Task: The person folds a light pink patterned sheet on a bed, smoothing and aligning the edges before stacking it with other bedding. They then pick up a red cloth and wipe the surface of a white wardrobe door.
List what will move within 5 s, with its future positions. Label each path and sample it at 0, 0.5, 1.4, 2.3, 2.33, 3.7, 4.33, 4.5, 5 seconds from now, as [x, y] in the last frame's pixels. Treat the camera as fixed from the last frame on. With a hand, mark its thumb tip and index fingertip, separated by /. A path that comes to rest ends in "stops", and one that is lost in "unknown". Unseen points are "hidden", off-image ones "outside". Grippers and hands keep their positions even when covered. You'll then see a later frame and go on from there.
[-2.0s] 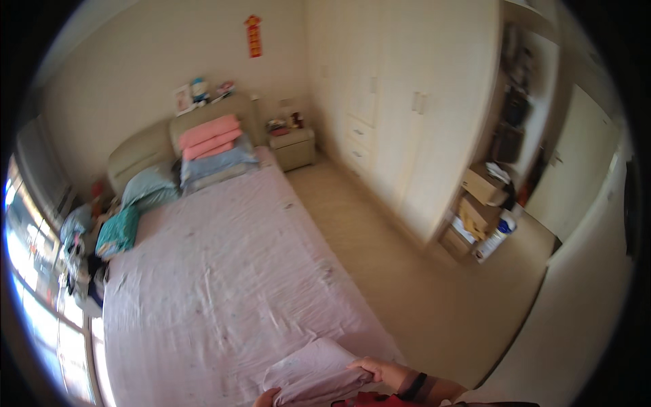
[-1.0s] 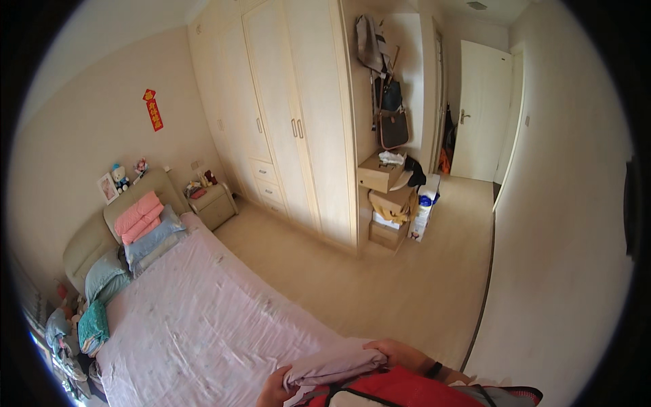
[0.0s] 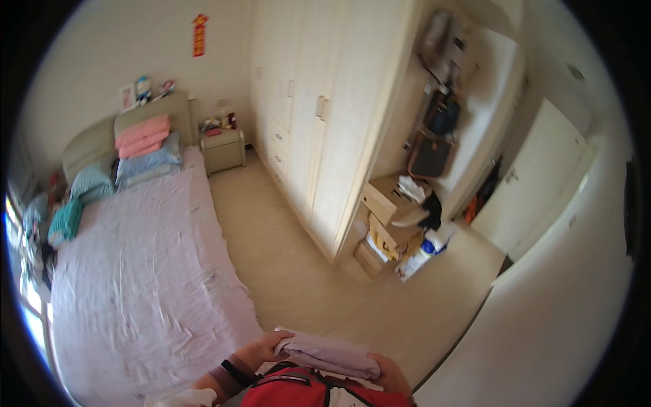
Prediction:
folded light pink sheet: [328, 353] [316, 270] [263, 198] [230, 158] [230, 156] [192, 99] [144, 112] [146, 133] [148, 132]
left hand: [293, 332]/[299, 337] [286, 269]/[290, 272] [252, 224]/[245, 214] [215, 168]/[215, 171] [214, 165]/[215, 168] [179, 105]/[179, 106] [147, 113]/[144, 115] [155, 137]/[153, 139] [155, 141]/[147, 142]
right hand: [370, 358]/[364, 354] [354, 275]/[347, 277] [287, 192]/[284, 200] [251, 153]/[249, 160] [249, 152]/[248, 159] [206, 91]/[204, 95] [156, 110]/[153, 113] [159, 129]/[157, 133] [161, 130]/[158, 128]

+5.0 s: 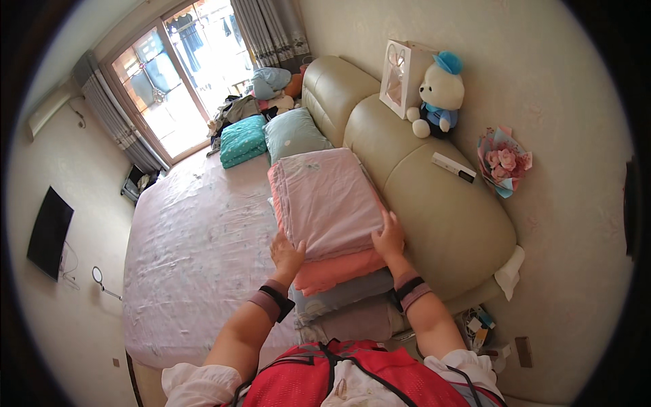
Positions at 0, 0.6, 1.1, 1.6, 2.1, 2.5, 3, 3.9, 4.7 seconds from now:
red cleaning cloth: [453, 343] [453, 343] [453, 343] [453, 343] [453, 343] [433, 340] [445, 349] [509, 390] hidden
left hand: [304, 240]/[290, 226] [316, 280]/[317, 261] [307, 308]/[315, 300] [341, 330]/[350, 322] [365, 334]/[369, 326] [353, 342]/[352, 333] [369, 340]/[370, 332] [519, 368]/[519, 385] unknown
right hand: [371, 226]/[381, 210] [389, 283]/[391, 273] [408, 361]/[413, 355] [420, 397]/[420, 394] [443, 368]/[440, 370] [431, 356]/[428, 361] [439, 352]/[444, 349] [484, 403]/[498, 394] unknown

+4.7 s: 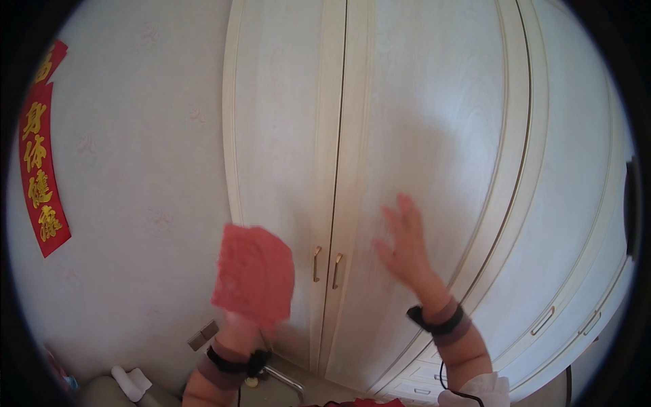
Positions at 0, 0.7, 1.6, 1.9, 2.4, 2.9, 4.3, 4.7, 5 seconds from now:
red cleaning cloth: [254, 275] [326, 132] [342, 12] [335, 72] [321, 186] [345, 26] [352, 1] [344, 31] [322, 101]
left hand: [232, 256]/[245, 236] [348, 143]/[338, 111] [364, 13]/outside [357, 84]/[349, 50] [339, 208]/[335, 173] [364, 25]/[353, 1] outside [372, 34]/[361, 5] [357, 117]/[347, 77]
right hand: [377, 241]/[386, 208] [422, 181]/[431, 151] [429, 178]/[438, 148] [431, 176]/[441, 145] [428, 177]/[438, 146] [431, 179]/[440, 149] [425, 176]/[435, 147] [429, 176]/[439, 147] [420, 161]/[429, 132]

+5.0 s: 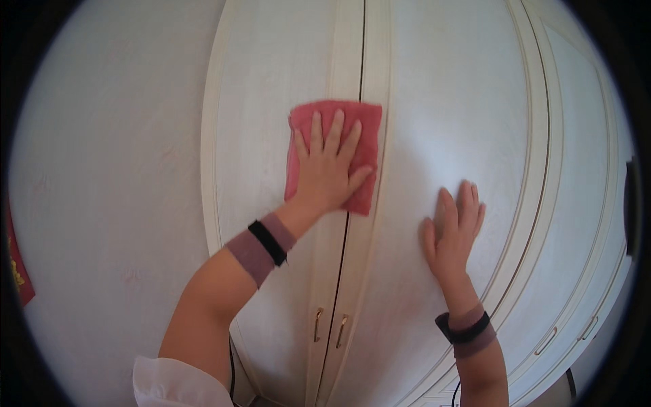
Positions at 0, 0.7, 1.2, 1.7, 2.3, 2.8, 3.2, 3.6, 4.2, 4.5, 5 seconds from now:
red cleaning cloth: [334, 156] [329, 167] [337, 32] [312, 25] [250, 52] [321, 52] [268, 51] [228, 76] [315, 81] [299, 83] [236, 103]
left hand: [365, 168]/[357, 123] [357, 180]/[353, 136] [366, 31]/[354, 4] [332, 21]/outside [273, 37]/[255, 24] [352, 42]/[341, 16] [292, 45]/[284, 23] [246, 65]/[230, 50] [341, 80]/[337, 51] [321, 81]/[317, 53] [252, 97]/[238, 79]
right hand: [435, 218]/[447, 188] [396, 136]/[410, 108] [393, 137]/[407, 108] [399, 138]/[412, 108] [398, 138]/[410, 109] [398, 137]/[410, 107] [402, 138]/[413, 108] [398, 137]/[410, 107] [399, 137]/[410, 107] [404, 143]/[414, 113] [409, 141]/[419, 113]

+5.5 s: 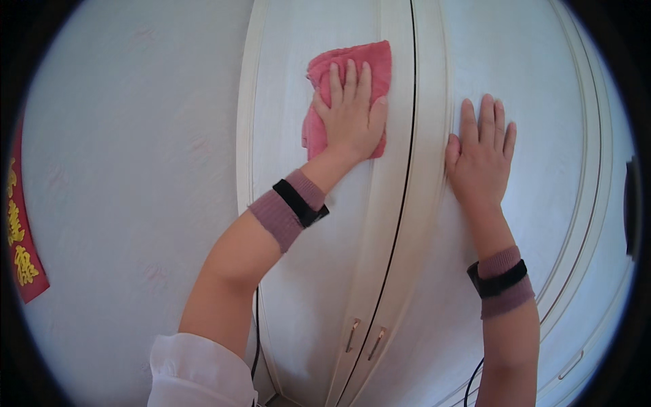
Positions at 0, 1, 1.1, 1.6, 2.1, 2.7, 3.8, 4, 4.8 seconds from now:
red cleaning cloth: [348, 100] [285, 118] [309, 119] [329, 145] [261, 163] [346, 185] [343, 219] [343, 238] [302, 256]
left hand: [380, 102]/[361, 66] [306, 116]/[286, 90] [331, 122]/[312, 90] [353, 160]/[345, 116] [279, 162]/[260, 137] [372, 205]/[362, 161] [372, 244]/[355, 202] [364, 266]/[359, 230] [325, 264]/[304, 246]

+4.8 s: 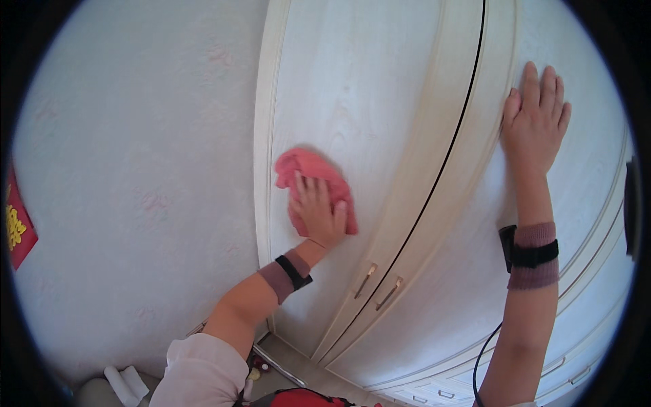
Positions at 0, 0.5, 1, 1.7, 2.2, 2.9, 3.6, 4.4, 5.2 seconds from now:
red cleaning cloth: [315, 190] [315, 209] [288, 229] [342, 269] [364, 274] [342, 306] [297, 269] [312, 75] outside
left hand: [339, 202]/[319, 179] [333, 238]/[326, 217] [302, 229]/[278, 219] [349, 276]/[349, 251] [365, 284]/[370, 266] [341, 297]/[339, 277] [285, 265]/[309, 242] [253, 207]/[244, 178] [270, 228]/[265, 198]
right hand: [518, 90]/[530, 64] [518, 90]/[530, 64] [516, 88]/[528, 62] [505, 94]/[518, 69] [497, 90]/[509, 63] [463, 113]/[474, 89] [341, 231]/[333, 220] [330, 39]/[319, 25] outside

